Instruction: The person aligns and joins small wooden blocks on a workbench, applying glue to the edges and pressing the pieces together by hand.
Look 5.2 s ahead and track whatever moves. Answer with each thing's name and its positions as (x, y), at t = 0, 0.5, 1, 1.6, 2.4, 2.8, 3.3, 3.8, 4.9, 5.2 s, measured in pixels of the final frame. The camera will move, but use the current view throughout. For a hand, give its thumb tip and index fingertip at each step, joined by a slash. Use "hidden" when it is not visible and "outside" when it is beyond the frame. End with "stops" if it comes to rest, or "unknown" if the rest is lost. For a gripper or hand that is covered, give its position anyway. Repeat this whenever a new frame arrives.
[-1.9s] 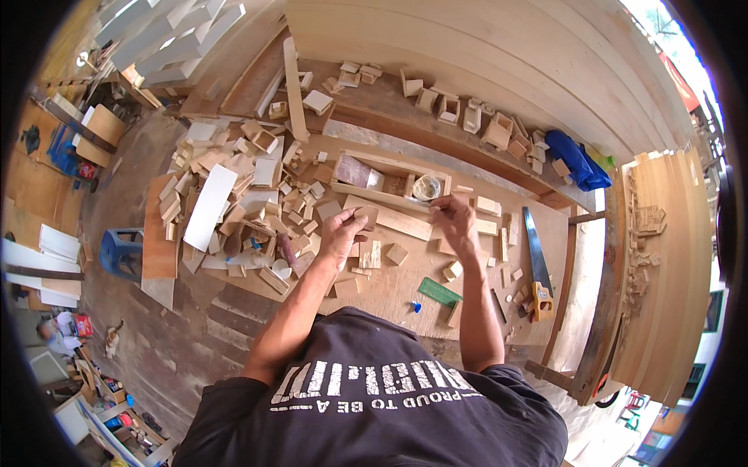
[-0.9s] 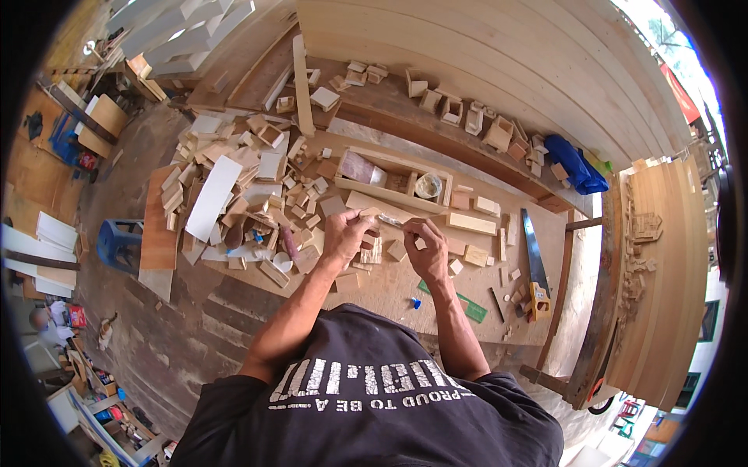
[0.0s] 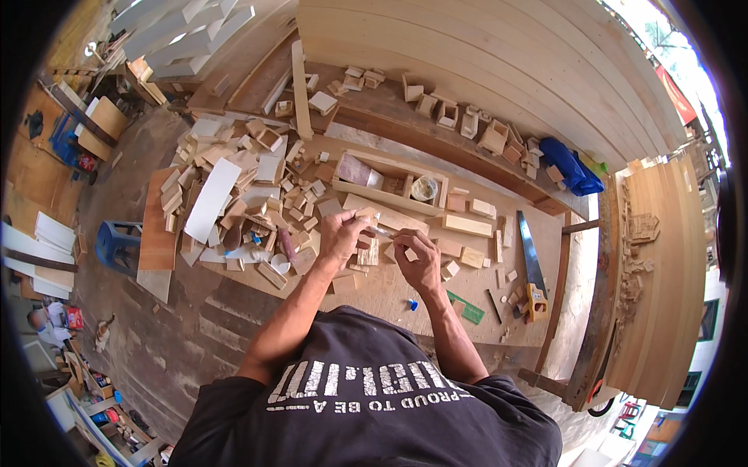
small thin wooden piece: (367, 216) (353, 228) (350, 237) (348, 237) (371, 218) (369, 222) (385, 233) (391, 234) (365, 212) (376, 235)
small box-shaped wooden block: (390, 252) (390, 252) (390, 252) (390, 252) (397, 237) (388, 236) (397, 240) (404, 239) (381, 223) (389, 240)
thin glue applicator stick: (383, 233) (445, 191) (435, 185) hidden hidden hidden hidden hidden hidden hidden
left hand: (367, 217)/(374, 213) (352, 227)/(355, 223) (348, 237)/(351, 227) (345, 237)/(346, 228) (367, 226)/(366, 205) (366, 231)/(368, 208) (382, 251)/(384, 226) (393, 252)/(390, 229) (355, 227)/(366, 207) (366, 238)/(376, 228)
right hand: (401, 244)/(401, 238) (451, 197)/(450, 194) (441, 185)/(438, 183) (410, 221)/(410, 213) (391, 250)/(399, 221) (381, 253)/(390, 219) (396, 255)/(393, 228) (408, 250)/(395, 229) (373, 242)/(381, 211) (385, 256)/(393, 224)

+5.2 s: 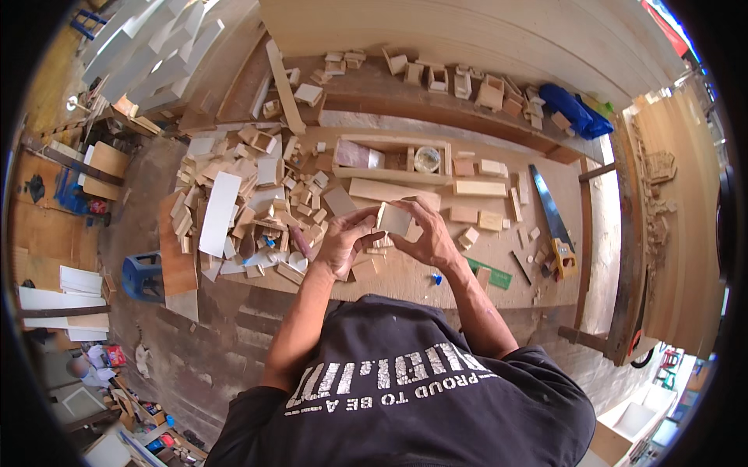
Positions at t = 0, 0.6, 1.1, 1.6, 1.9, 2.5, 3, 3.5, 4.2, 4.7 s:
small thin wooden piece: (381, 216) (403, 229) (405, 232) (404, 228) (405, 230) hidden hidden hidden hidden (416, 215)
small box-shaped wooden block: (395, 219) (413, 231) (413, 234) (412, 232) (412, 234) (416, 232) (414, 233) (413, 232) (412, 232) (415, 223)
left hand: (371, 221)/(380, 209) (400, 242)/(404, 218) (400, 241)/(405, 224) (400, 232)/(402, 220) (406, 231)/(404, 223) (415, 227)/(405, 214) (410, 226)/(404, 225) (410, 226)/(405, 218) (396, 233)/(407, 221) (408, 240)/(406, 210)
right hand: (394, 236)/(396, 202) (417, 243)/(419, 222) (415, 242)/(416, 225) (413, 243)/(419, 225) (413, 245)/(417, 229) (415, 243)/(420, 225) (416, 242)/(420, 225) (415, 243)/(420, 224) (418, 243)/(419, 227) (413, 235)/(420, 235)

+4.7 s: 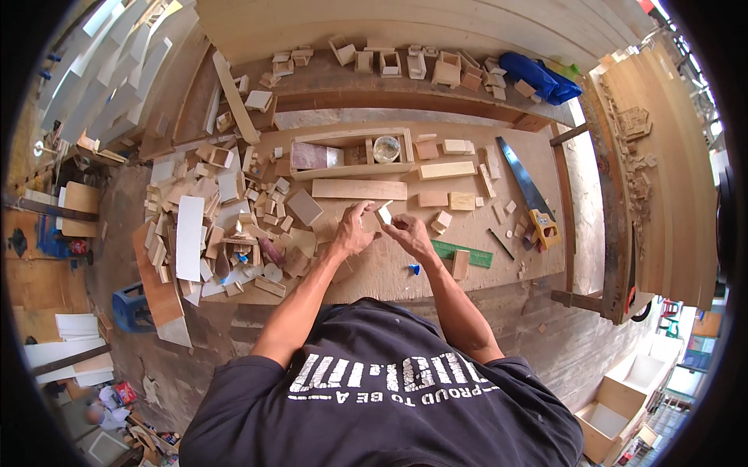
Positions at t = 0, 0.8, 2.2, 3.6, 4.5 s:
small thin wooden piece: (385, 207) (377, 195) (392, 236) hidden hidden
small box-shaped wooden block: (385, 215) (374, 208) (388, 250) (440, 135) (442, 138)
left hand: (380, 233)/(374, 204) (365, 217)/(369, 198) (382, 262)/(389, 238) (435, 181)/(434, 169) (451, 173)/(447, 166)
right hand: (385, 228)/(392, 227) (377, 223)/(377, 203) (392, 265)/(399, 236) (438, 149)/(431, 126) (467, 165)/(462, 150)

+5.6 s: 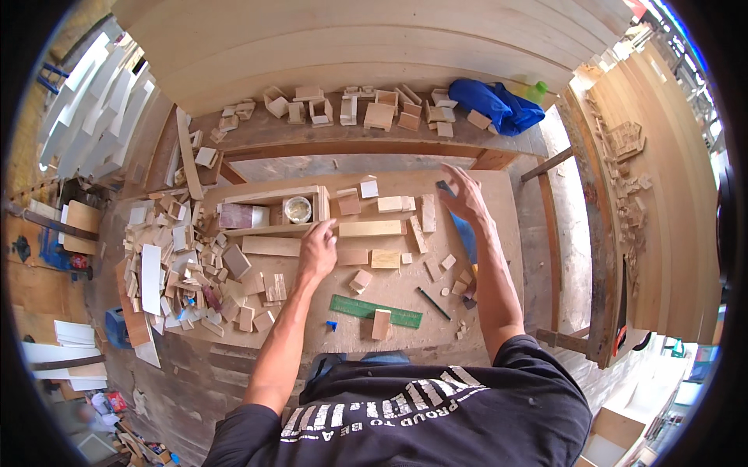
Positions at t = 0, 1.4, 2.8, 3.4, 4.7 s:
left hand: (335, 239)/(334, 228) (230, 319)/(233, 324) (204, 269)/(203, 253) (191, 267)/(194, 267) (214, 241)/(211, 236)
right hand: (439, 196)/(441, 168) (326, 319)/(333, 321) (283, 318)/(287, 317) (234, 276)/(239, 274) (281, 303)/(288, 282)

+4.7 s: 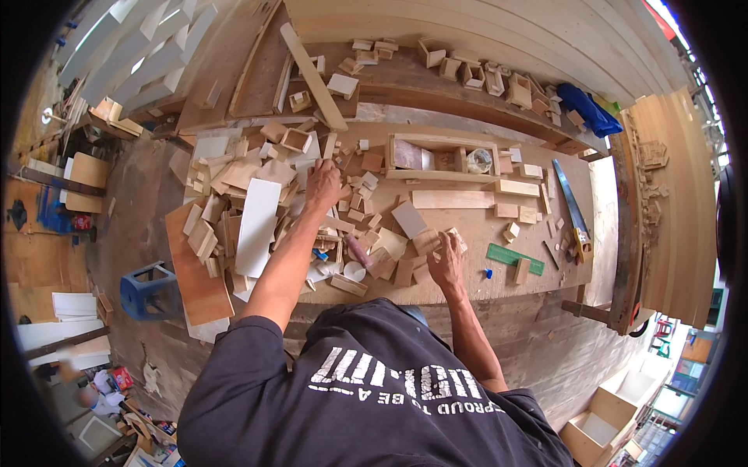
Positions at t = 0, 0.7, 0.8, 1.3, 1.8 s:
tiny wood scrap: hidden (349, 194) (364, 202) (423, 232) (454, 226)
left hand: (342, 183)/(338, 177) (353, 194)/(352, 190) (358, 206)/(359, 201) (352, 195)/(352, 192) (349, 181)/(350, 177)
right hand: (430, 254)/(442, 232) (386, 213)/(386, 196) (375, 215)/(374, 201) (419, 237)/(420, 229) (453, 224)/(456, 220)

